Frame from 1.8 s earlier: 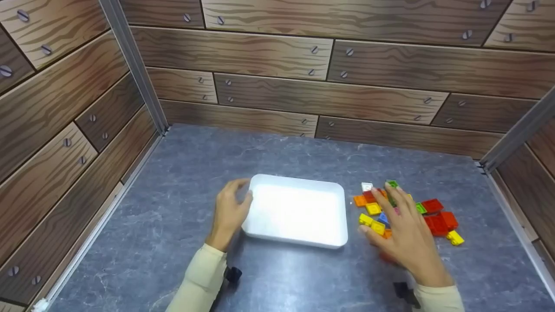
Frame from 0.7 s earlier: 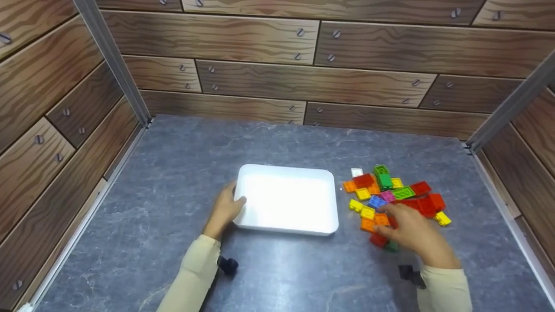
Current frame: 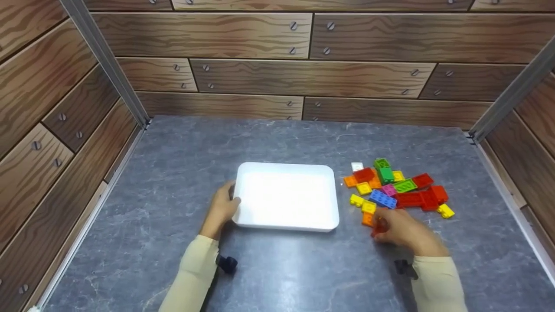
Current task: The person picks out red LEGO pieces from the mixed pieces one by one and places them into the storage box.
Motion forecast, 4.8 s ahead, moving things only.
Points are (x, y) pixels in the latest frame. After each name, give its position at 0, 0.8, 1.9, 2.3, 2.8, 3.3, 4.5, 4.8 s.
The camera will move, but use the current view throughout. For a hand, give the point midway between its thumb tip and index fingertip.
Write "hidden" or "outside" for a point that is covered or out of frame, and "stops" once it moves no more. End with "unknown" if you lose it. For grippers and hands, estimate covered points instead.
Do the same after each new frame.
small square red LEGO brick: (378, 228) (369, 199) (321, 186) (303, 184) (273, 178) (253, 177) (253, 182) (253, 183)
right hand: (379, 236) (367, 202) (322, 189) (311, 190) (282, 185) (262, 182) (263, 185) (262, 179)

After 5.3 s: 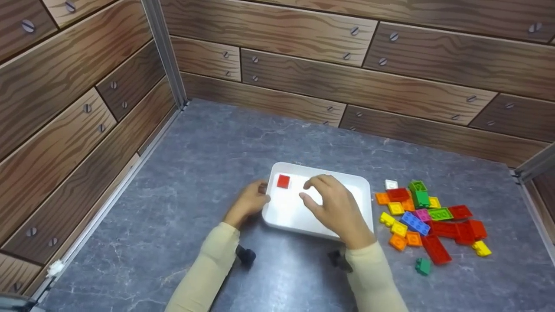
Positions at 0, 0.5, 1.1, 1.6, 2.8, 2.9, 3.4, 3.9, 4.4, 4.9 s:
long red LEGO brick: (436, 249) (436, 249) (436, 249) (436, 249) (435, 246) (435, 246) (453, 228) (443, 211) (406, 187) (385, 180)
right hand: (311, 195) (333, 195) (406, 199) (437, 215) (437, 250) (439, 250) (454, 230) (447, 212) (412, 198) (390, 190)

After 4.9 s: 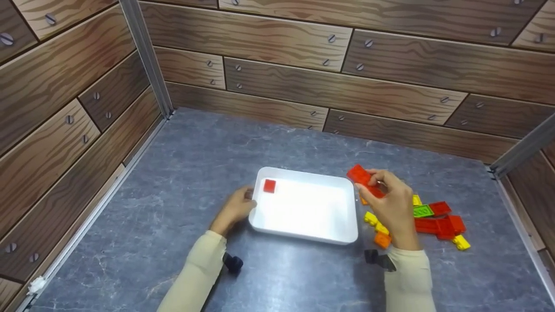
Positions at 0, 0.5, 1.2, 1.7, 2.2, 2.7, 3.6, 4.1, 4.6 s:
long red LEGO brick: (364, 179) (348, 172) (321, 159) (305, 173) (298, 172) (292, 178) (293, 189) stops
right hand: (370, 189) (356, 184) (331, 169) (312, 177) (305, 177) (299, 183) (303, 191) (337, 183) (382, 208)

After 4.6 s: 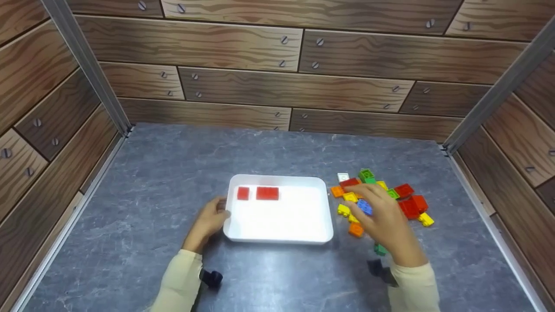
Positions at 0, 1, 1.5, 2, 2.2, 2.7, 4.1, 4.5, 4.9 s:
long red LEGO brick: (392, 209) (392, 209) (392, 209) (391, 210) (392, 213) (393, 211) (374, 198) (366, 191) (355, 185)
right hand: (351, 199) (400, 198) (401, 204) (394, 213) (392, 215) (392, 213) (382, 200) (373, 190) (361, 188)

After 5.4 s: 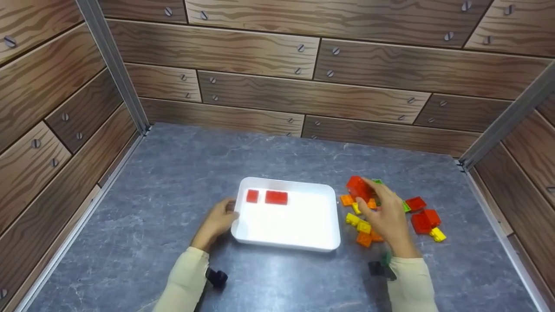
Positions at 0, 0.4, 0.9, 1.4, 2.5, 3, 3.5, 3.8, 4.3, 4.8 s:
long red LEGO brick: (360, 188) (358, 182) (349, 178) (333, 171) (309, 175) (304, 180) (304, 192) (304, 199) stops
right hand: (366, 192) (363, 185) (355, 181) (340, 175) (315, 178) (310, 183) (310, 195) (309, 200) (310, 203) (325, 184)

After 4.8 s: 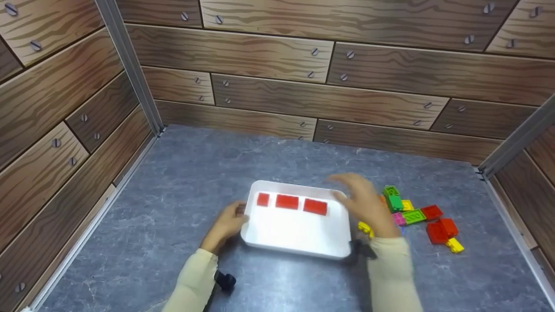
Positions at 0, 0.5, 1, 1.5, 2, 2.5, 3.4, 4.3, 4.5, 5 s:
red LEGO brick: (436, 233) (436, 233) (436, 233) (436, 233) (436, 233) (436, 233) (436, 233) (434, 235) (431, 239) (427, 243)
right hand: (336, 190) (378, 201) (378, 205) (398, 213) (398, 215) (429, 215) (449, 227) (437, 235) (434, 238) (425, 245)

